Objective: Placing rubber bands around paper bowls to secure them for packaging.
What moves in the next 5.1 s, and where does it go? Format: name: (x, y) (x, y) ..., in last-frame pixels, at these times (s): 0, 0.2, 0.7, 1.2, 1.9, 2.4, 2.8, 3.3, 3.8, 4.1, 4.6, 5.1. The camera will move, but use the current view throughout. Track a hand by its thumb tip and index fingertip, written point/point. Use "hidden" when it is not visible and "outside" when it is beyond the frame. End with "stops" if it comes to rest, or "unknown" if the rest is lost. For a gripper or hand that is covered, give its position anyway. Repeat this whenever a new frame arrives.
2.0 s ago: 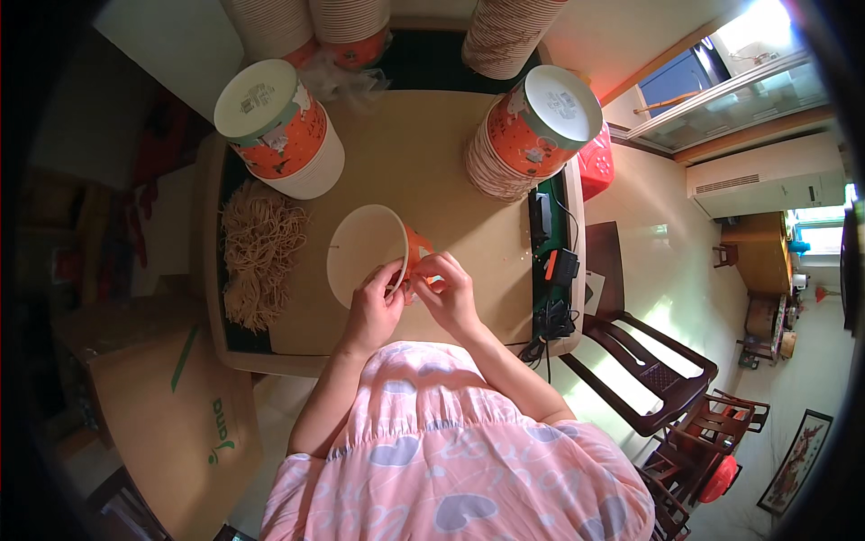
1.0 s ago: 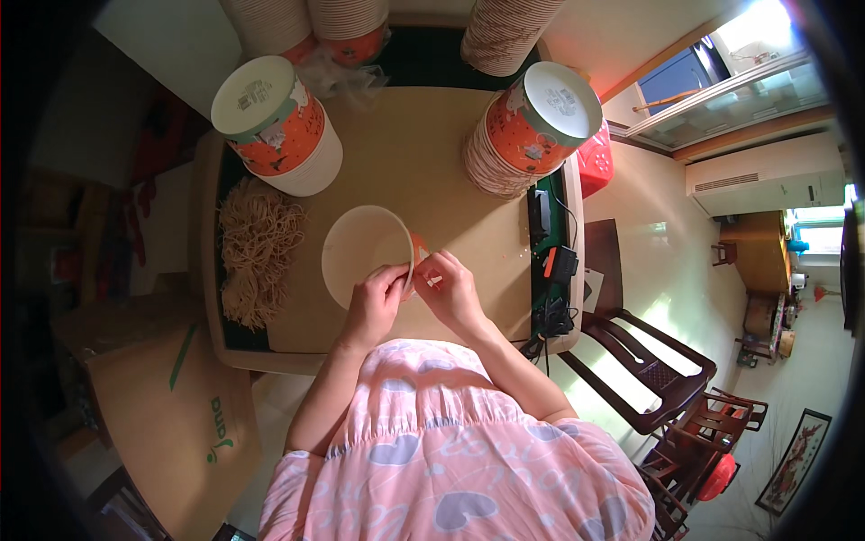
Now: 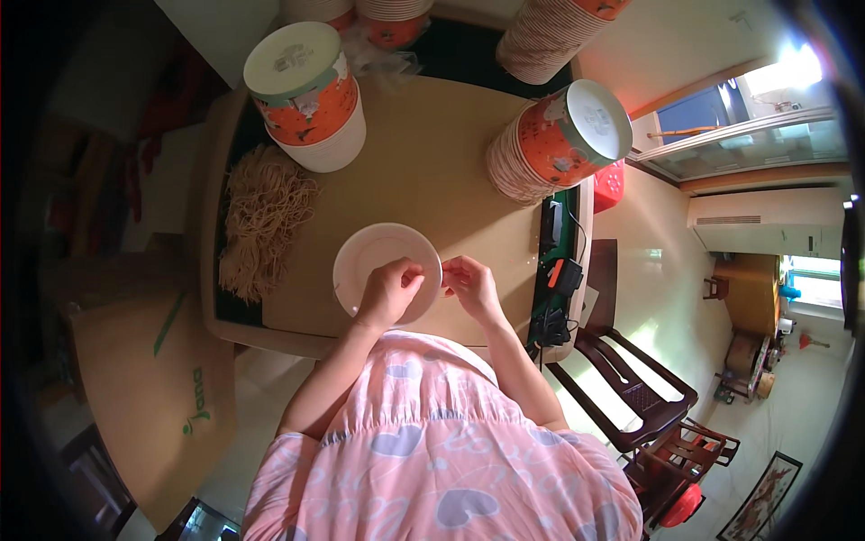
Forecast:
left hand: (421, 278)/(419, 270) (429, 273)/(428, 265) (430, 272)/(436, 275) (423, 282)/(427, 290) (427, 284)/(435, 271) (438, 280)/(439, 277) (433, 282)/(432, 280) (435, 282)/(434, 280) (436, 283)/(435, 282) (416, 268)/(414, 260) (417, 277)/(421, 287) (424, 276)/(426, 280)
right hand: (444, 277)/(441, 269) (445, 276)/(441, 269) (440, 291)/(434, 283) (436, 294)/(435, 290) (436, 292)/(438, 286) (470, 262)/(472, 261) (453, 282)/(446, 258) (451, 282)/(458, 278) (458, 275)/(463, 274) (449, 290)/(455, 287) (431, 291)/(432, 286) (435, 286)/(437, 281)

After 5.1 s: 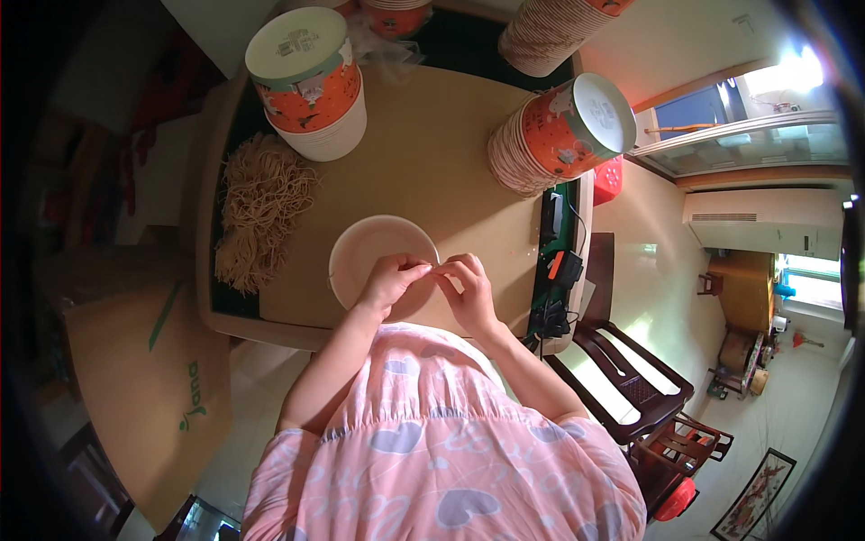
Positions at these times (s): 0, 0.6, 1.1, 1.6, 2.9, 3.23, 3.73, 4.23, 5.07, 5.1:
thin beige string: (434, 266) (433, 268) (429, 268) (428, 266) (408, 277) (410, 278) (417, 273) (424, 274) stops
left hand: (426, 267)/(428, 270) (427, 276)/(427, 273) (421, 273)/(420, 269) (420, 271)/(418, 267) (402, 277)/(398, 280) (402, 282)/(400, 282) (416, 280)/(418, 274) (429, 287)/(426, 274) (414, 280)/(414, 273) (414, 280)/(414, 274)
right hand: (438, 276)/(440, 271) (436, 273)/(434, 268) (435, 273)/(432, 268) (432, 271)/(431, 269) (420, 280)/(412, 267) (421, 280)/(413, 268) (428, 279)/(424, 270) (436, 279)/(433, 267) (430, 286)/(431, 280) (430, 285)/(430, 280)

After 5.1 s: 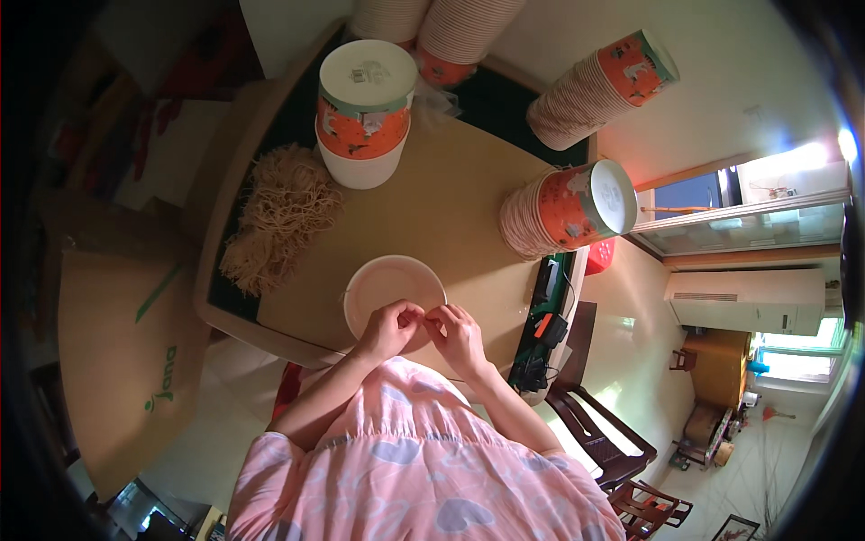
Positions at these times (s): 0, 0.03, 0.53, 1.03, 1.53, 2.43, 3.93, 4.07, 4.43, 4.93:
orange printed paper bowl: (395, 302) (394, 301) (392, 301) (390, 298) (390, 301) (383, 313) (479, 344) (571, 296) (638, 193) (586, 201)
thin beige string: (424, 316) (424, 316) (420, 315) (417, 310) (430, 328) (435, 374) (500, 249) (565, 285) (587, 215) (543, 202)
left hand: (416, 316)/(417, 310) (416, 316)/(417, 311) (415, 313)/(412, 313) (414, 311)/(412, 309) (438, 341)/(431, 344) (351, 271)/(351, 273) (490, 221)/(490, 224) (564, 209)/(565, 207) (609, 188)/(611, 175) (601, 492)/(591, 499)
right hand: (431, 324)/(432, 319) (430, 324)/(431, 319) (431, 322)/(431, 321) (428, 321)/(429, 317) (438, 325)/(442, 323) (442, 292)/(442, 293) (545, 324)/(534, 317) (619, 313)/(625, 299) (655, 213)/(660, 195) (610, 223)/(615, 206)

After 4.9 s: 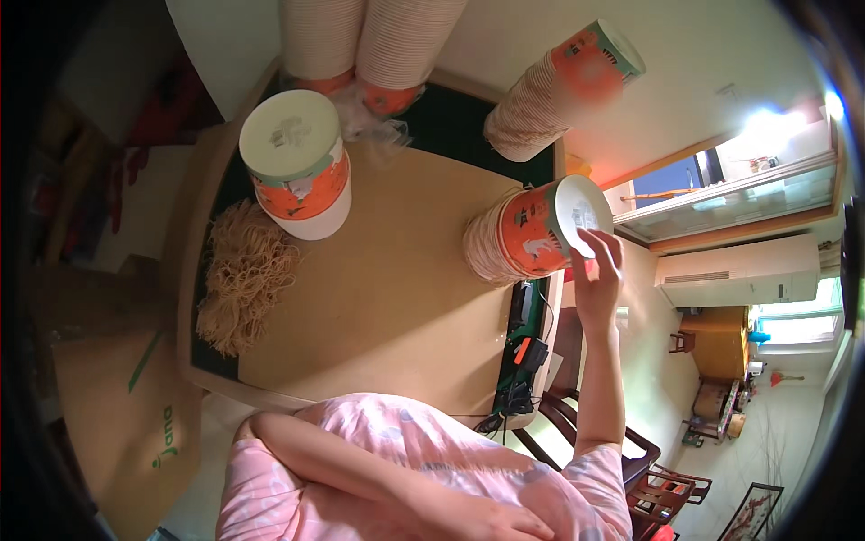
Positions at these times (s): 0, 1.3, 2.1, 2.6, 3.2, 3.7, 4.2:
orange printed paper bowl: (295, 153) (295, 153) (295, 153) (295, 153) (295, 153) (295, 151) (281, 141)
left hand: outside outside (519, 492)/(529, 477) (341, 481)/(349, 478) (269, 311)/(269, 301) (255, 137)/(243, 153) (242, 128)/(234, 147)
right hand: (580, 254)/(583, 234) (502, 375)/(498, 369) (479, 389)/(475, 383) (454, 470)/(435, 460) (415, 321)/(411, 315) (351, 129)/(354, 124) (364, 126)/(359, 115)

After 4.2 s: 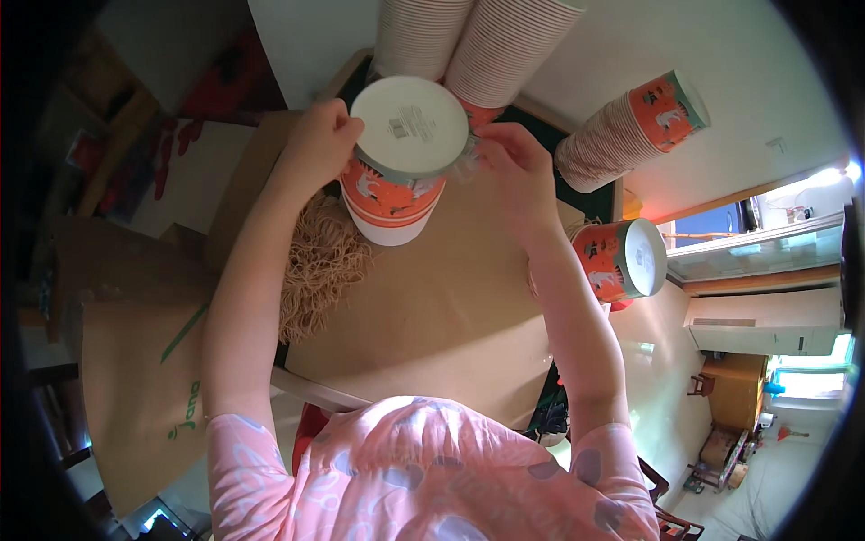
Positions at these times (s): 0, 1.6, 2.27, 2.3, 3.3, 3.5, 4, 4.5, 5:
orange printed paper bowl: (403, 145) (459, 341) (459, 341) (459, 341) (454, 339) (440, 332) (433, 339) (440, 338) (452, 338)
thin beige string: hidden (302, 309) (423, 412) (424, 411) (503, 361) (473, 378) (443, 389) (450, 388) (485, 360)
left hand: (358, 122)/(345, 139) (299, 318)/(300, 320) (373, 412)/(371, 412) (369, 410)/(367, 411) (481, 365)/(483, 344) (458, 362)/(468, 344) (436, 369)/(450, 350) (443, 370)/(457, 354) (477, 360)/(476, 361)
right hand: (482, 147)/(477, 135) (514, 380)/(509, 369) (500, 384)/(490, 390) (504, 382)/(495, 387) (508, 357)/(508, 358) (485, 359)/(486, 354) (455, 364)/(454, 359) (461, 366)/(460, 358) (487, 364)/(485, 359)

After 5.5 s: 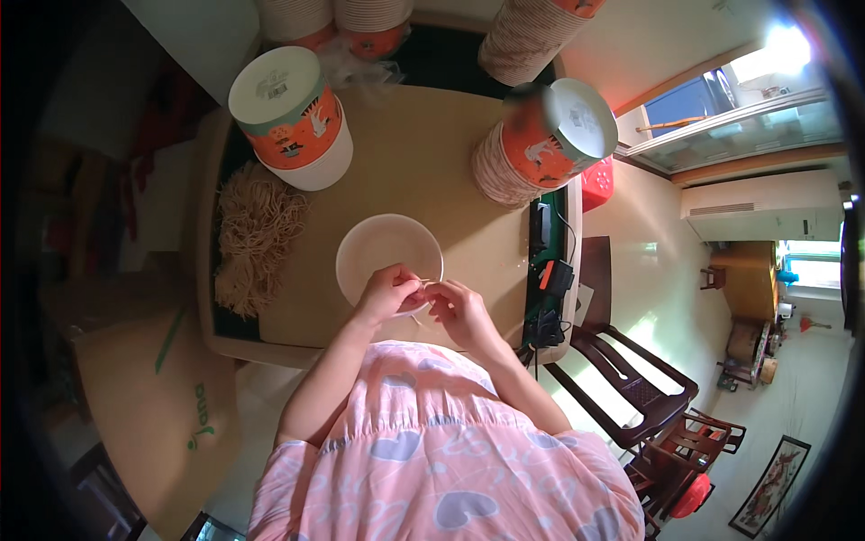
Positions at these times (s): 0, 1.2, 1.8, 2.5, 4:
orange printed paper bowl: (389, 264) (392, 274) (391, 271) (383, 283) (378, 284)
thin beige string: (420, 303) (436, 279) (428, 312) (440, 283) (434, 283)
left hand: (416, 280)/(416, 284) (433, 271)/(429, 282) (434, 276)/(435, 279) (434, 294)/(435, 290) (427, 287)/(422, 286)
right hand: (435, 299)/(426, 291) (441, 281)/(442, 277) (440, 286)/(441, 282) (446, 278)/(441, 282) (438, 285)/(437, 284)

